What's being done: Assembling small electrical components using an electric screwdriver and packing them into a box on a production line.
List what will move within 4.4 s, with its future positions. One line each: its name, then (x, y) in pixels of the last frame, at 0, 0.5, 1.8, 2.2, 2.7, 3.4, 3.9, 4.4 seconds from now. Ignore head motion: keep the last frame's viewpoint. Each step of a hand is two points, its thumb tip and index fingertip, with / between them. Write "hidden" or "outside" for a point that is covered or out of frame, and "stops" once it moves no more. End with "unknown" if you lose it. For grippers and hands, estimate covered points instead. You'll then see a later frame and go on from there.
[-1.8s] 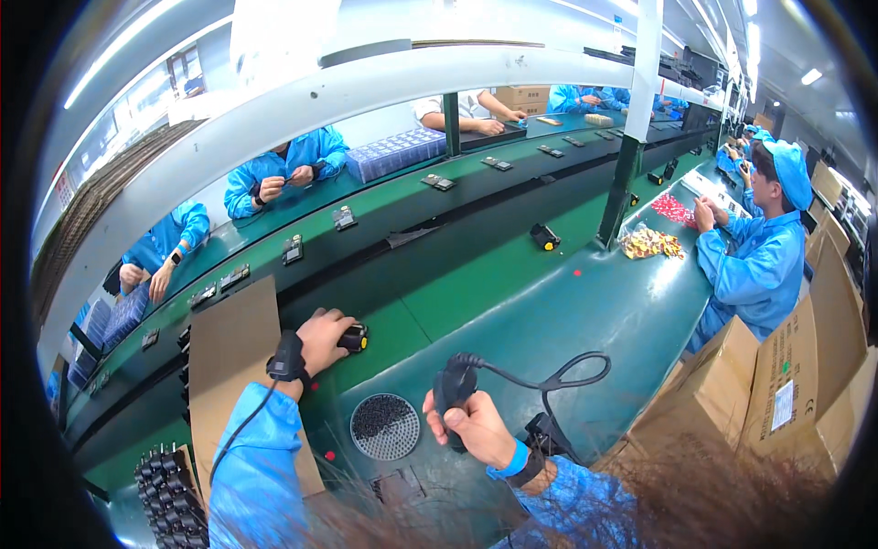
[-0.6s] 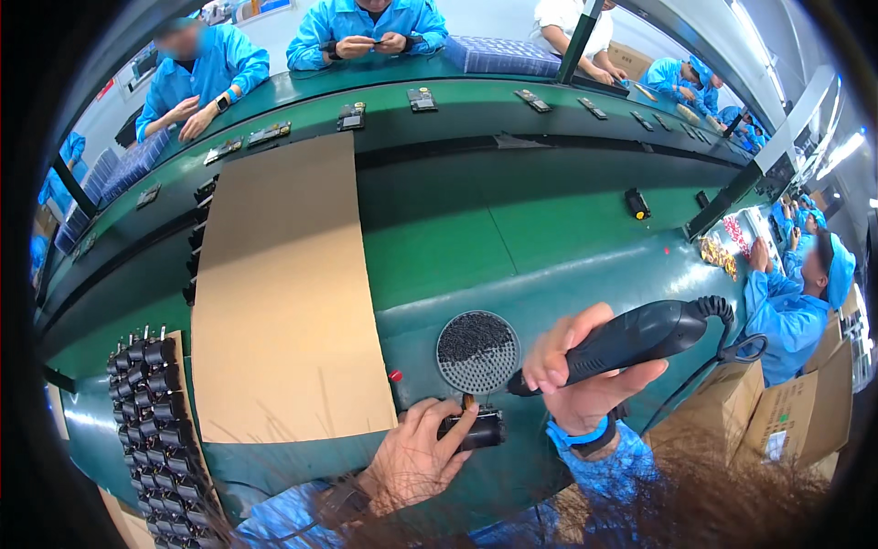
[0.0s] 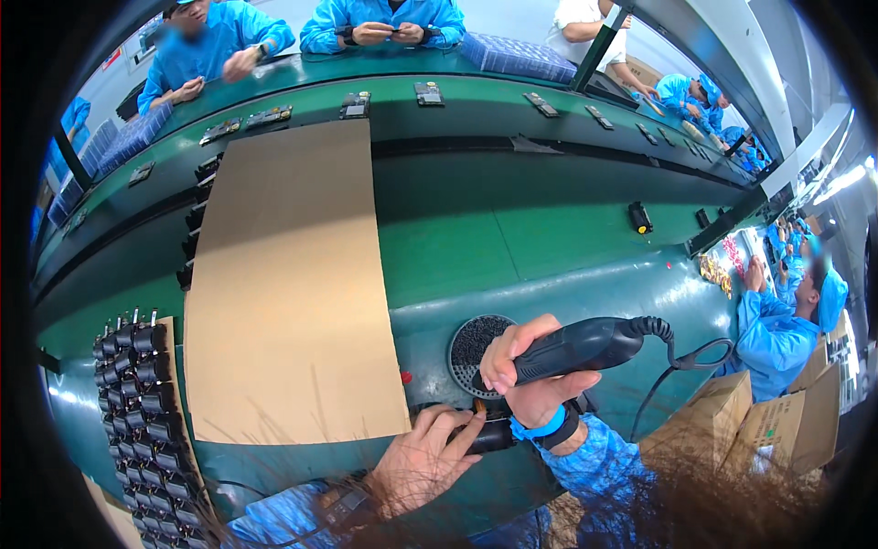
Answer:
black electric screwdriver: (567, 351) (559, 368) (601, 425) (607, 411) (575, 352) (572, 354) (615, 401) (583, 433)
right hand: (611, 386)/(517, 347) (601, 409)/(512, 358) (640, 467)/(552, 422) (658, 445)/(572, 408) (624, 390)/(538, 336) (613, 389)/(532, 342) (682, 431)/(593, 392) (636, 478)/(546, 429)

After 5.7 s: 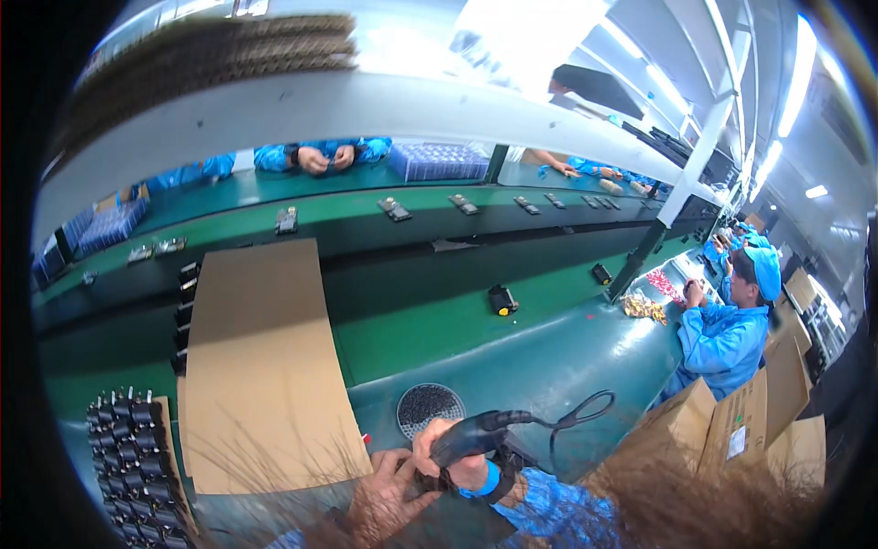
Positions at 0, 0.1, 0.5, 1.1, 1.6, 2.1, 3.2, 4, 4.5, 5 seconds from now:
black electric screwdriver: (464, 441) (467, 444) (565, 380) (541, 392) (564, 389) (570, 382) (540, 397) (554, 389) (566, 386) (544, 388)
black component with yellow cap: (424, 476) (422, 475) (418, 498) (385, 540) hidden outside hidden hidden hidden hidden
black component with yellow cap: (502, 301) (502, 301) (502, 301) (502, 301) (502, 301) (502, 301) (502, 301) (502, 301) (502, 301) (437, 322)
left hand: (437, 497)/(422, 462) (435, 495)/(420, 459) (419, 521)/(401, 482) outside/(382, 526) unknown
right hand: (486, 466)/(422, 455) (503, 463)/(432, 449) (597, 389)/(538, 379) (574, 396)/(526, 388) (577, 399)/(532, 392) (577, 391)/(534, 385) (561, 409)/(512, 392) (567, 403)/(515, 388) (568, 404)/(521, 388) (559, 401)/(511, 393)

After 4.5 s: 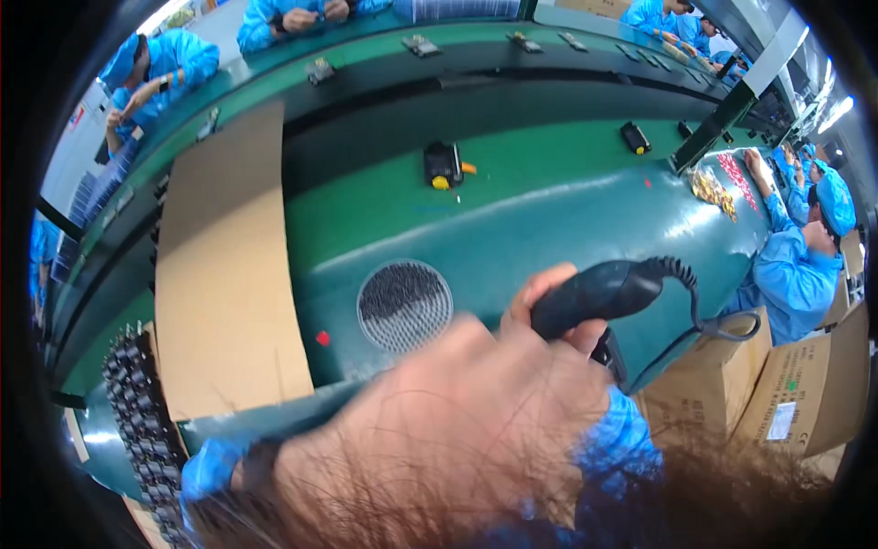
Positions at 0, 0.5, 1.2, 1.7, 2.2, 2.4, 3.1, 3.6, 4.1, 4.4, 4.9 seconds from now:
black electric screwdriver: (593, 296) (557, 294) (558, 295) (554, 305) (450, 287) (446, 285) (444, 283) (489, 385) (478, 394) (483, 387) (470, 302)
black component with yellow cap: (442, 165) (416, 180) (395, 400) (394, 394) (388, 393) stops
left hand: (503, 409)/(553, 365) (393, 184)/(435, 168) (412, 428)/(405, 375) stops
right hand: (589, 336)/(524, 284) (575, 327)/(509, 291) (564, 326)/(521, 274) (631, 338)/(517, 290) (529, 332)/(410, 280) (521, 326)/(409, 278) (522, 328)/(407, 276) (594, 445)/(443, 376) (558, 457)/(428, 384) (562, 449)/(432, 386) (568, 352)/(431, 286)

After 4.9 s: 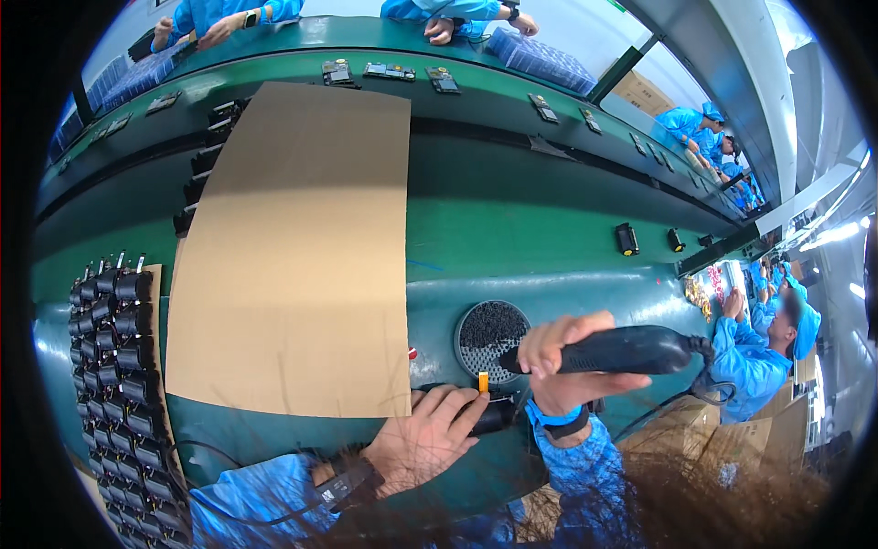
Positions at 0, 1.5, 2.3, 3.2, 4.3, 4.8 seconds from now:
black electric screwdriver: (604, 353) (618, 361) (592, 420) (657, 369) (630, 372) hidden
black component with yellow cap: (488, 414) (487, 416) (483, 416) (499, 436) outside outside
left hand: (473, 443)/(482, 399) (471, 440)/(474, 392) (470, 441)/(470, 392) (476, 461)/(484, 419) outside outside
right hand: (657, 392)/(579, 336) (670, 391)/(592, 344) (632, 458)/(546, 410) (690, 380)/(635, 344) (628, 374)/(587, 326) (628, 359)/(590, 318)

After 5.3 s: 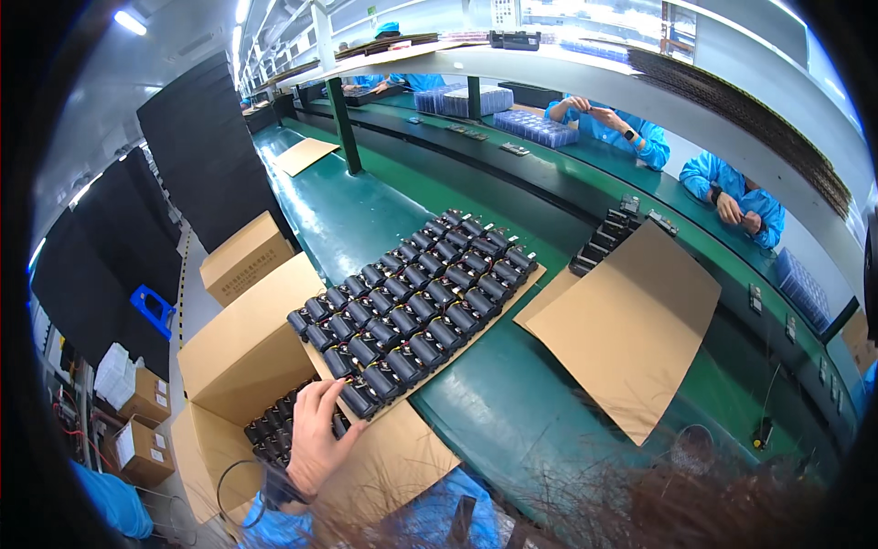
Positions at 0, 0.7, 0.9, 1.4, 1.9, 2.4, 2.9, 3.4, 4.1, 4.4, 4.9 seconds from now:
black electric screwdriver: hidden (740, 484) (740, 483) (717, 507) (717, 507) (717, 507) hidden hidden hidden hidden hidden
black component with yellow cap: (380, 383) (380, 383) (380, 383) (380, 383) (380, 383) (380, 383) (380, 383) (380, 383) (369, 372) (363, 373) (361, 373)
black component with yellow cap: (358, 401) (358, 399) (358, 399) (358, 399) (358, 399) (358, 399) (358, 399) (358, 399) (351, 395) (344, 392) (343, 391)
left hand: (357, 428)/(341, 383) (334, 426)/(318, 392) (334, 418)/(322, 388) (311, 400)/(308, 375) (279, 408)/(277, 380) (293, 406)/(293, 380) (299, 381)/(301, 363) (325, 383)/(328, 369) (329, 379)/(331, 364) (326, 373)/(329, 358) (329, 368)/(331, 354)
right hand: (754, 479)/(731, 490) (728, 475)/(741, 464) (733, 475)/(745, 468) (786, 500)/(787, 491) unknown

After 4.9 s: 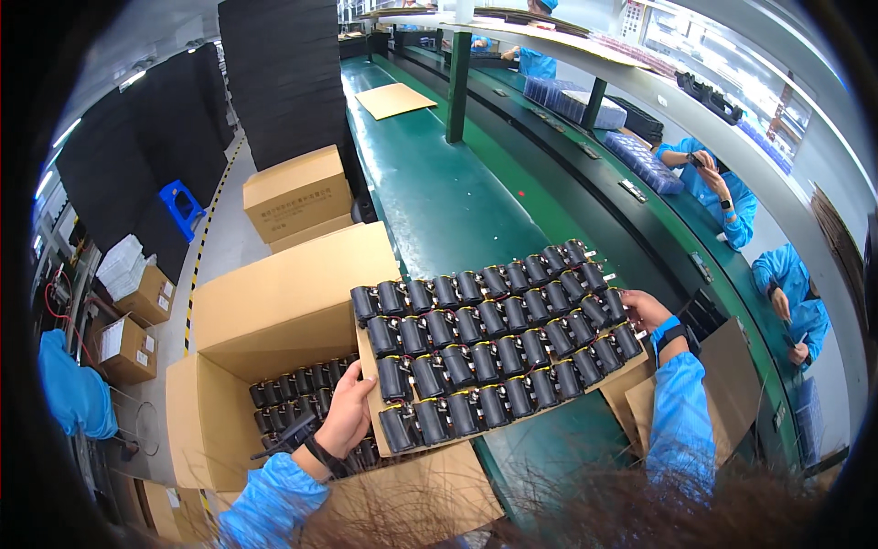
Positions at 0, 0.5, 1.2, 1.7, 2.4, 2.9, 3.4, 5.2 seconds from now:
black component with yellow cap: (431, 421) (430, 422) (441, 449) (435, 455) (419, 447) (425, 444) (421, 442) (415, 453)
black component with yellow cap: (398, 430) (397, 429) (405, 465) (397, 470) (381, 457) (388, 453) (382, 449) (393, 463)
cardboard sheet loaded with black components: (494, 346) (499, 343) (487, 351) (490, 360) (480, 358) (486, 359) (483, 360) (475, 368)
left hand: (374, 377)/(380, 359) (375, 375)/(377, 352) (369, 413)/(362, 383) (369, 420)/(363, 395) (358, 410)/(352, 388) (363, 404)/(359, 384) (360, 396)/(365, 378) (404, 374)/(363, 362)
right hand: (617, 297)/(613, 302) (622, 295)/(610, 290) (590, 291)/(580, 286) (589, 296)/(578, 295) (582, 300)/(573, 299) (590, 266)/(572, 300) (579, 266)/(554, 301) (546, 295)/(543, 312)

